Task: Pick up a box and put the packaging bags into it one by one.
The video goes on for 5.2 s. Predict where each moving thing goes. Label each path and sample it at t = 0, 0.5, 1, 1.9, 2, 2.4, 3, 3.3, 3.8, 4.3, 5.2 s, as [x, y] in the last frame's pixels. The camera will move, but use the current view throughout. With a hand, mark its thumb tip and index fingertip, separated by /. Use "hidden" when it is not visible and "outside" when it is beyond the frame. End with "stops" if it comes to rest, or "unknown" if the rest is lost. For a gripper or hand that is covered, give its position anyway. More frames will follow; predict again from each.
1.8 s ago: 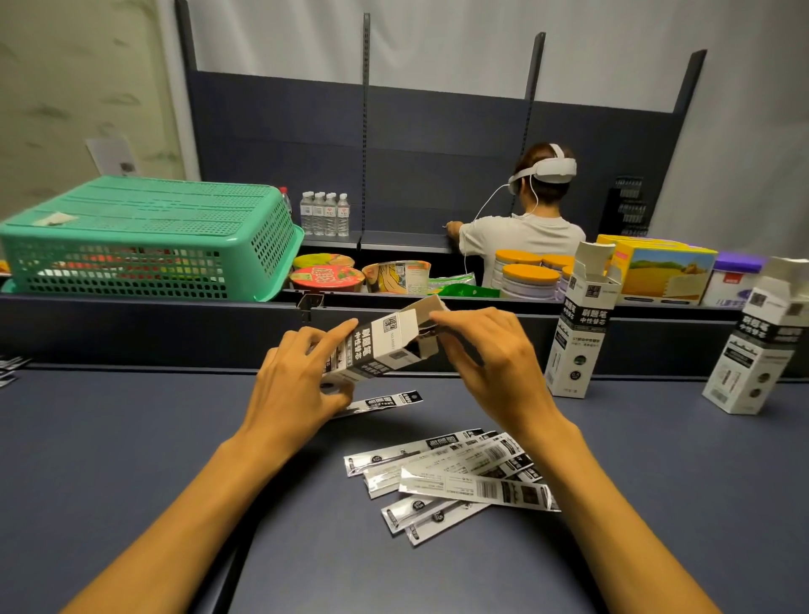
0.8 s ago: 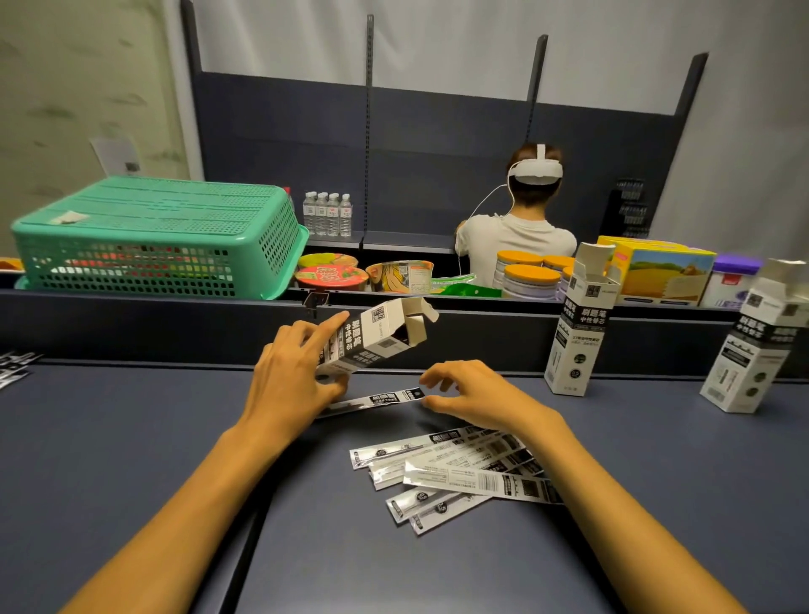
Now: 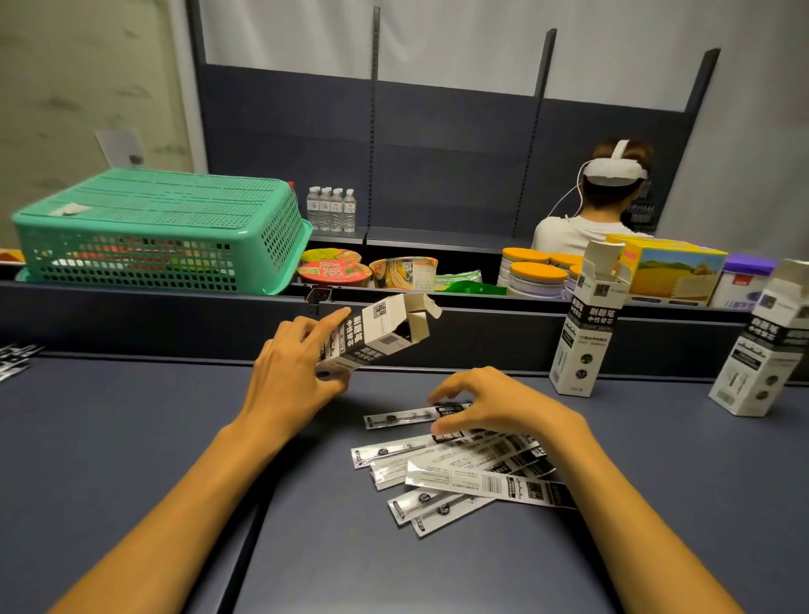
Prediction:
pen refill packets: [413, 415] [410, 423] [411, 417] [466, 316] [464, 317] [431, 328] hidden hidden hidden hidden hidden
pen refill packets: [437, 460] [437, 460] [437, 460] [437, 460] [437, 460] [437, 460] [437, 460] [437, 460] [437, 460] [437, 460] [453, 450]
left hand: [342, 374]/[342, 308] [342, 374]/[340, 307] [344, 375]/[342, 308] [338, 375]/[336, 308] [339, 376]/[337, 310] [346, 380]/[348, 312] [348, 379]/[351, 313] [355, 381]/[360, 314] [354, 381]/[357, 314] [342, 376]/[344, 310] [337, 375]/[338, 310]
right hand: [430, 425]/[426, 401] [432, 426]/[430, 402] [434, 422]/[436, 414] [489, 327]/[490, 311] [494, 324]/[497, 305] [437, 334]/[437, 321] [437, 335]/[431, 319] [427, 345]/[422, 336] [427, 350]/[412, 334] [469, 406]/[463, 391] [472, 450]/[464, 439]

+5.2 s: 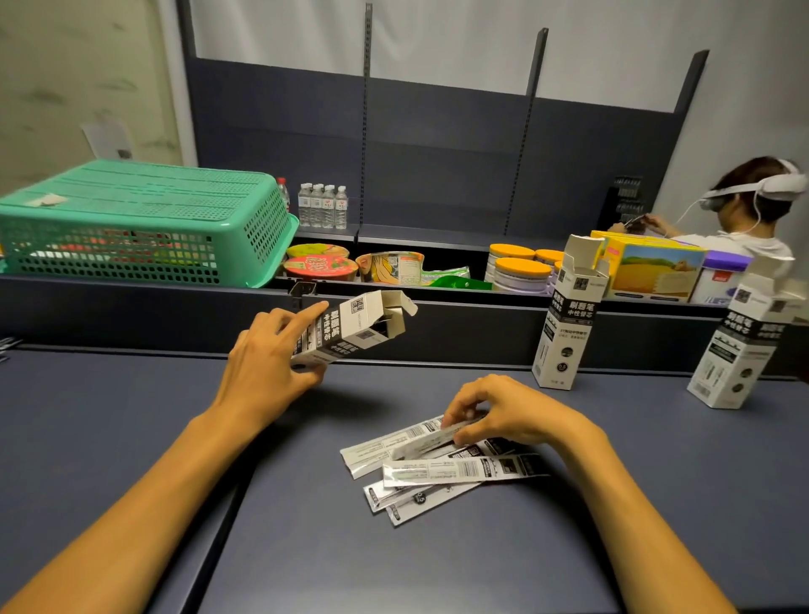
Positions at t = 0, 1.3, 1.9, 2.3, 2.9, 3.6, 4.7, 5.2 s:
black and white pen refill box: [350, 327] [358, 327] [361, 328] [366, 334] [370, 336] [373, 340] [364, 329] [361, 331]
pen refill packets: [430, 439] [408, 323] [417, 320] [405, 329] hidden hidden hidden hidden
left hand: [318, 367]/[319, 302] [326, 368]/[330, 303] [327, 369]/[332, 304] [329, 373]/[337, 307] [335, 376]/[342, 309] [339, 381]/[347, 312] [325, 371]/[331, 304] [327, 369]/[332, 304]
right hand: [451, 440]/[443, 429] [415, 329]/[415, 306] [429, 328]/[429, 306] [413, 339]/[410, 325] [423, 331]/[420, 310] [412, 343]/[403, 332] [441, 356]/[434, 350] [426, 431]/[425, 417]

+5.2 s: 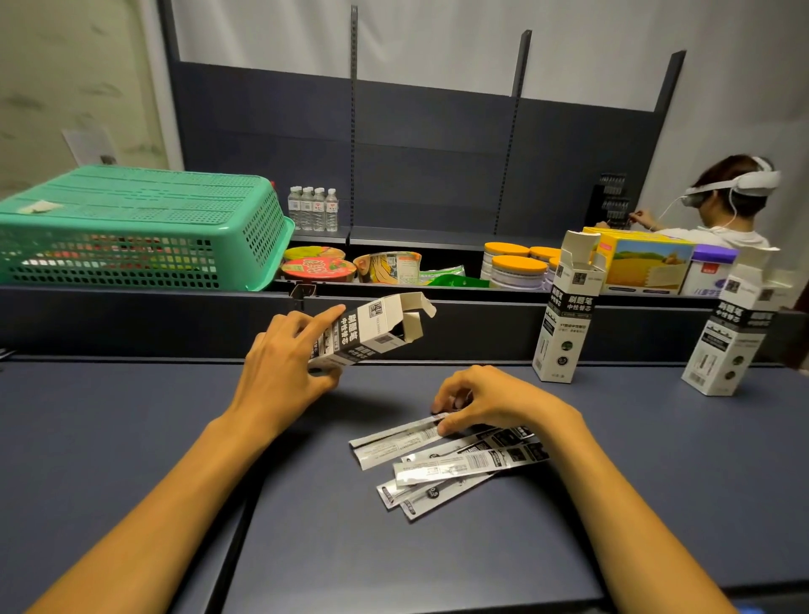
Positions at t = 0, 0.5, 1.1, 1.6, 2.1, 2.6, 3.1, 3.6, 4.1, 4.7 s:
pen refill packets: [411, 438] [410, 440] [410, 436] [414, 429] [413, 416] [469, 312] [447, 312] [430, 328] hidden hidden
left hand: [333, 370]/[336, 305] [333, 371]/[336, 306] [336, 372]/[337, 304] [334, 371]/[336, 304] [334, 371]/[336, 303] [329, 369]/[331, 304] [337, 374]/[340, 306] [344, 376]/[351, 307] stops
right hand: [435, 428]/[432, 414] [430, 422]/[434, 422] [439, 438]/[435, 427] [446, 424]/[440, 416] [443, 410]/[439, 409] [498, 323]/[495, 309] [469, 316]/[470, 298] [442, 324]/[438, 311] [431, 329]/[428, 322] [433, 330]/[426, 314]

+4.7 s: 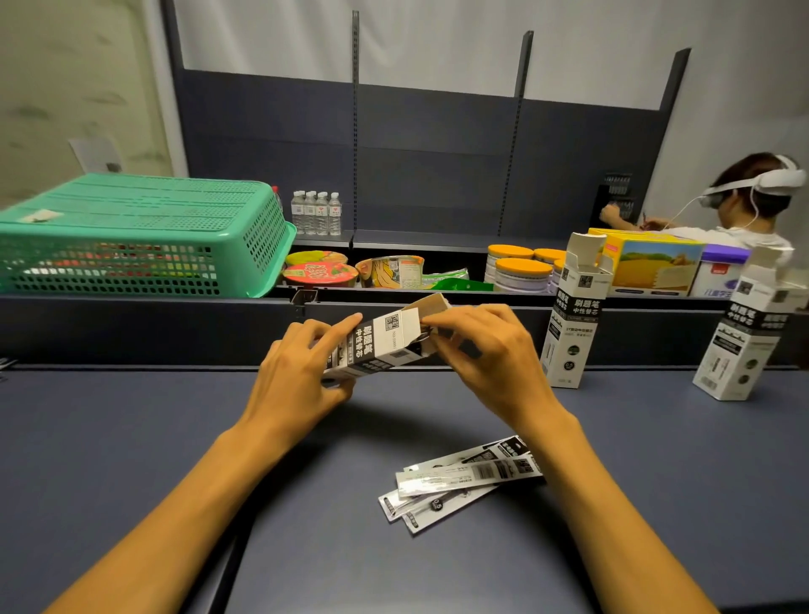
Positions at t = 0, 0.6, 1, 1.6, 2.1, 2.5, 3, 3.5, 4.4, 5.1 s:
pen refill packets: [470, 475] [470, 475] [470, 475] [470, 475] [470, 475] [470, 475] [470, 475] [463, 469] [448, 373] [452, 309]
right hand: [435, 337]/[428, 320] [429, 342]/[424, 318] [419, 350]/[410, 324] [410, 361]/[396, 330] [399, 375]/[387, 339] [425, 353]/[408, 321] [467, 432]/[463, 419] [470, 468]/[464, 453] [477, 385]/[467, 376] [477, 311]/[472, 297]

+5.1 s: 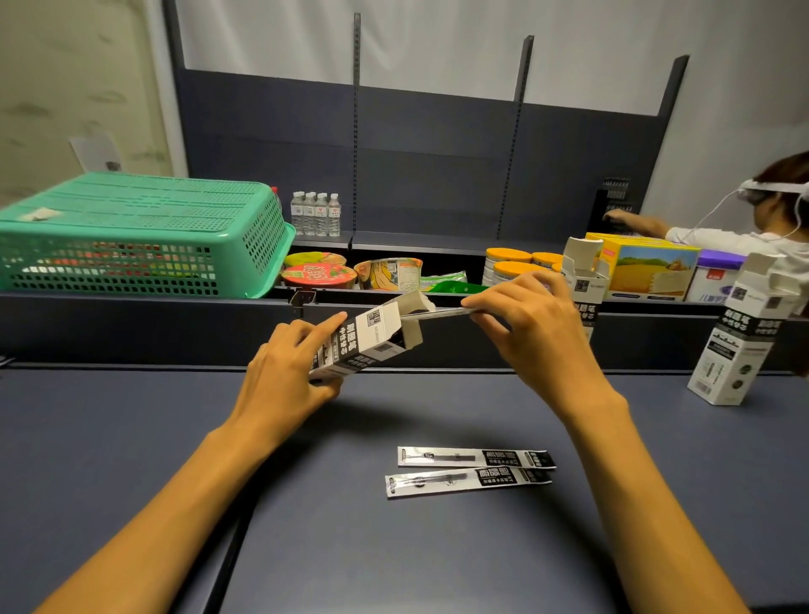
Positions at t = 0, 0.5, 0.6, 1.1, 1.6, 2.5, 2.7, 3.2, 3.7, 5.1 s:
black and white pen refill box: [367, 337] [363, 336] [366, 339] [360, 334] [370, 344] [377, 347] [378, 350] [379, 355] [377, 351] [371, 344]
pen refill packets: [449, 313] [444, 318] [441, 321] [443, 326] [418, 339] hidden hidden hidden hidden hidden
left hand: [337, 382]/[339, 312] [333, 381]/[335, 312] [334, 384]/[338, 313] [327, 378]/[329, 311] [338, 385]/[344, 315] [343, 389]/[352, 317] [345, 390]/[354, 318] [347, 391]/[358, 321] [347, 390]/[354, 318] [340, 386]/[346, 311]
right hand: [473, 315]/[469, 301] [479, 322]/[474, 307] [469, 321]/[464, 309] [481, 327]/[476, 313] [423, 343]/[422, 334] [424, 354]/[416, 346] [415, 360]/[406, 341] [413, 364]/[401, 343] [415, 362]/[407, 353] [434, 345]/[420, 331]

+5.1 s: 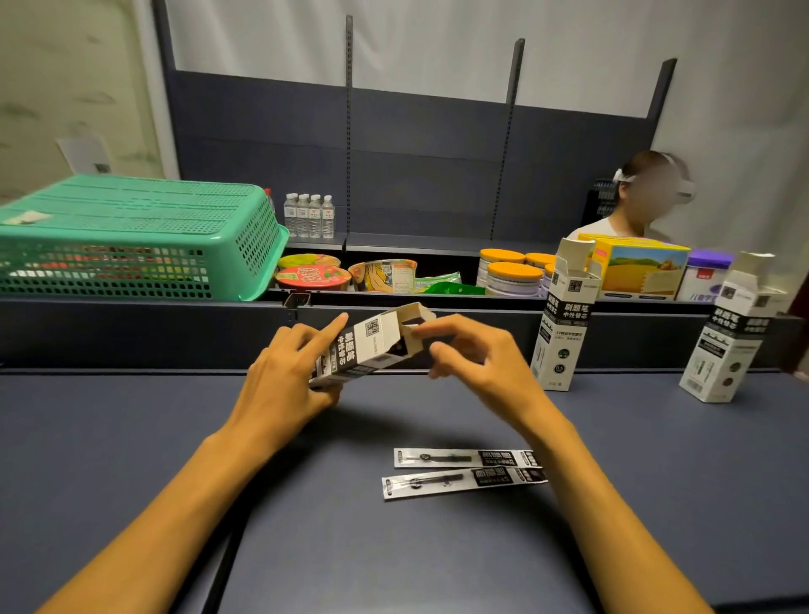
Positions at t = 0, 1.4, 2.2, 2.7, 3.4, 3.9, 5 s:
pen refill packets: [465, 468] [431, 436] [436, 387] [442, 341] [421, 335] [408, 346] hidden
right hand: [430, 346]/[415, 332] [461, 442]/[458, 436] [468, 393]/[454, 386] [484, 347]/[465, 328] [434, 337]/[429, 313] [422, 348]/[417, 333] [416, 352]/[406, 335]

